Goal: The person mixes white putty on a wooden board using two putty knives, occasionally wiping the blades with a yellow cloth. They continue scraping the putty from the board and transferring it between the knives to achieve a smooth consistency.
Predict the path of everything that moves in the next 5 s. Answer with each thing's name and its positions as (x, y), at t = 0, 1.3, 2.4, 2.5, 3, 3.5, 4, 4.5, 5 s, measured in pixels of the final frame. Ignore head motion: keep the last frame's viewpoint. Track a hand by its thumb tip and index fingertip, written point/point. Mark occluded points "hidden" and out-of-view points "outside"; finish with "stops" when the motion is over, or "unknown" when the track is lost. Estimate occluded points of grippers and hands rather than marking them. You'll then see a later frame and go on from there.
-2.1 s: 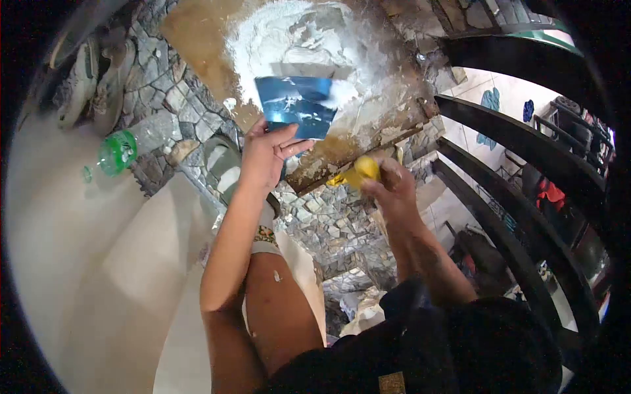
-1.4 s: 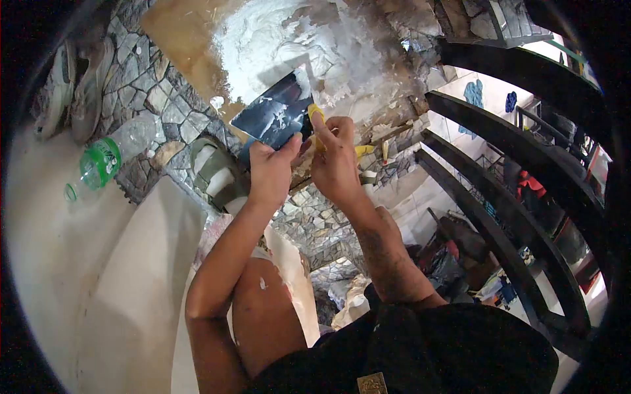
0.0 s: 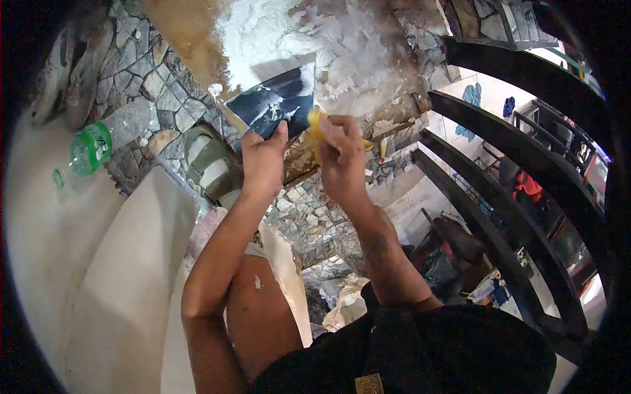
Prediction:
blue steel putty knife: (275, 102) (265, 98) (220, 86) (255, 80) (233, 79) (334, 100) (417, 123) (364, 175) (365, 147)
blue steel putty knife: (256, 150) (256, 150) (256, 150) (256, 150) (256, 150) (256, 150) (256, 150) (258, 160) (237, 153)
small yellow cloth: (315, 124) (346, 115) (339, 180) (332, 197) (335, 197) hidden hidden hidden hidden
left hand: (284, 123)/(284, 120) (278, 133)/(272, 109) (235, 120)/(239, 120) (227, 124)/(232, 118) (238, 118)/(225, 128) (329, 142)/(326, 145) (255, 142)/(234, 121) (252, 147)/(244, 138) (221, 153)/(217, 129)
right hand: (321, 142)/(317, 116) (344, 149)/(343, 116) (338, 186)/(340, 178) (333, 204)/(329, 189) (333, 203)/(335, 188) (351, 118)/(344, 116) (431, 116)/(422, 114) (369, 166)/(361, 155) (373, 155)/(364, 137)

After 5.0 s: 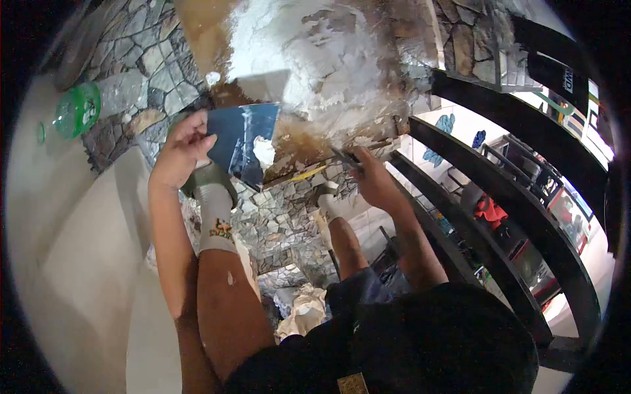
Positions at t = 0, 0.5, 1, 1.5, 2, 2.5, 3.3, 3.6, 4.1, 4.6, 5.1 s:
blue steel putty knife: (346, 159) (341, 92) (374, 87) (364, 68) (307, 32) (304, 43) (341, 51) (352, 77) (363, 98) (361, 99) (343, 101)
blue steel putty knife: (243, 141) (245, 134) (244, 117) (220, 118) (232, 140) (233, 146) (214, 120) (240, 122) (254, 109) (309, 67) (325, 48)
left hand: (211, 142)/(211, 117) (236, 137)/(236, 126) (238, 119)/(237, 106) (221, 126)/(217, 108) (240, 148)/(245, 127) (241, 147)/(242, 130) (234, 119)/(233, 103) (246, 122)/(247, 110) (254, 115)/(251, 96) (296, 87)/(291, 74) (312, 74)/(301, 81)
right hand: (352, 167)/(347, 149) (367, 103)/(341, 84) (387, 101)/(371, 79) (381, 81)/(357, 59) (328, 47)/(309, 43) (330, 53)/(309, 47) (353, 56)/(342, 47) (366, 79)/(358, 70) (362, 93)/(373, 83) (365, 88)/(375, 81) (349, 100)/(354, 95)

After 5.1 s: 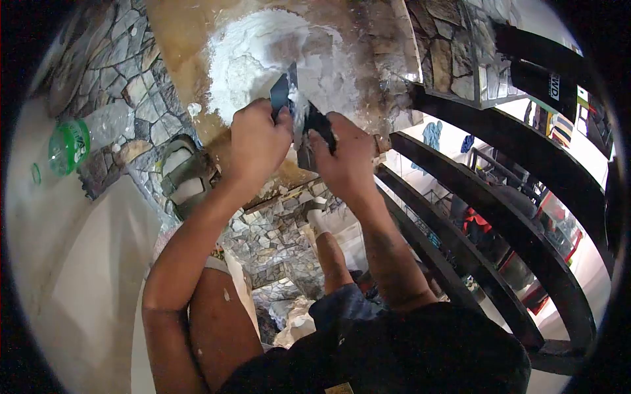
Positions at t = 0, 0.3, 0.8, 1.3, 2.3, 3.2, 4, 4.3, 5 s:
blue steel putty knife: (314, 136) (325, 115) (317, 127) (326, 106) (322, 100) (300, 103) (290, 110) (315, 115) (268, 109)
blue steel putty knife: (285, 97) (275, 97) (262, 93) (287, 103) (273, 98) (265, 82) (257, 77) (244, 79) (241, 77)
left hand: (284, 110)/(275, 115) (272, 109)/(264, 114) (261, 103)/(255, 112) (275, 115)/(272, 123) (259, 101)/(259, 105) (256, 85)/(256, 88) (250, 89)/(248, 110) (243, 93)/(239, 114) (242, 95)/(240, 117)
right hand: (319, 134)/(325, 128) (327, 114)/(330, 102) (319, 134)/(324, 120) (328, 105)/(341, 89) (330, 102)/(342, 86) (306, 109)/(314, 88) (311, 152)/(304, 135) (322, 141)/(320, 122) (293, 153)/(287, 132)

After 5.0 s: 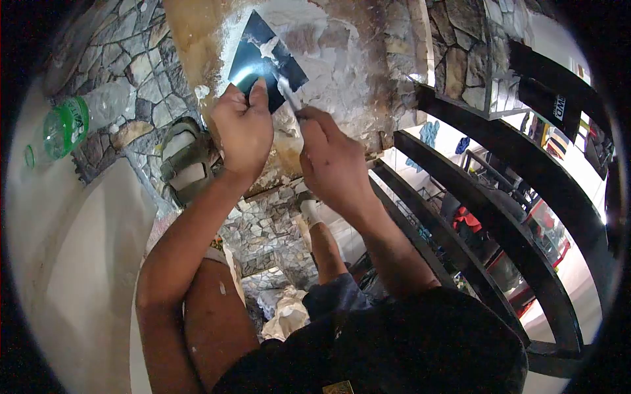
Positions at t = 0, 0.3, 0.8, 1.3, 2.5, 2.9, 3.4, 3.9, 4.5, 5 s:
blue steel putty knife: (290, 98) (320, 100) (325, 91) (290, 79) (325, 84) (342, 89) (345, 99) (332, 91) (331, 64) (348, 70)
blue steel putty knife: (264, 62) (262, 69) (260, 72) (253, 73) (271, 88) (313, 84) (320, 68) (302, 94) (311, 100) (304, 93)
left hand: (264, 81)/(260, 104) (258, 90)/(261, 93) (257, 90)/(251, 110) (256, 92)/(251, 112) (247, 110)/(247, 104) (287, 100)/(288, 87) (295, 90)/(298, 78) (314, 135)/(314, 121) (312, 142)/(307, 130) (303, 149)/(298, 141)
right hand: (311, 146)/(307, 124) (337, 132)/(332, 110) (339, 122)/(336, 97) (311, 121)/(305, 101) (346, 95)/(345, 86) (348, 130)/(348, 122) (356, 142)/(358, 132) (365, 119)/(360, 110) (355, 76)/(356, 62) (374, 85)/(381, 76)

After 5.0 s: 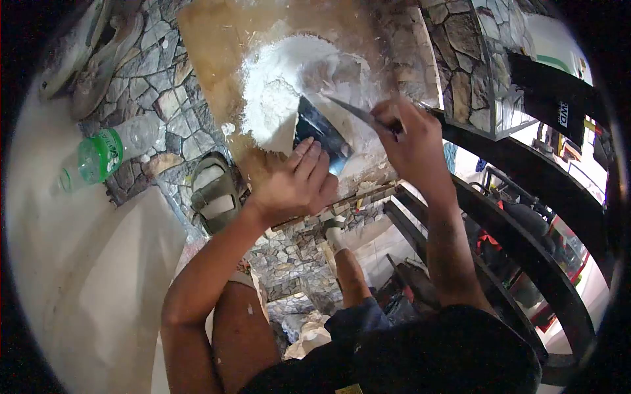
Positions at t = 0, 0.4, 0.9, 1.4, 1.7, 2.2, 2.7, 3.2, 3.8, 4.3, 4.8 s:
blue steel putty knife: (357, 112) (325, 130) (356, 115) (360, 117) (367, 149) (357, 160) (330, 179) (343, 120) (359, 113) (325, 108) (302, 131)
blue steel putty knife: (320, 134) (314, 139) (285, 107) (309, 92) (282, 109) (249, 108) (268, 108) (282, 118) (283, 125) (290, 128) (286, 125)
left hand: (322, 185)/(317, 178) (322, 198)/(319, 189) (256, 125)/(259, 119) (291, 100)/(285, 87) (279, 133)/(268, 120) (263, 133)/(253, 121) (274, 141)/(271, 130) (294, 147)/(284, 135) (277, 150)/(264, 156) (275, 149)/(264, 157) (278, 145)/(269, 150)
right hand: (381, 124)/(387, 116) (352, 154)/(345, 137) (377, 129)/(376, 128) (385, 136)/(388, 133) (371, 161)/(383, 155) (359, 173)/(369, 171) (335, 200)/(337, 191) (349, 142)/(352, 127) (367, 138)/(364, 118) (338, 138)/(334, 120) (325, 172)/(321, 151)

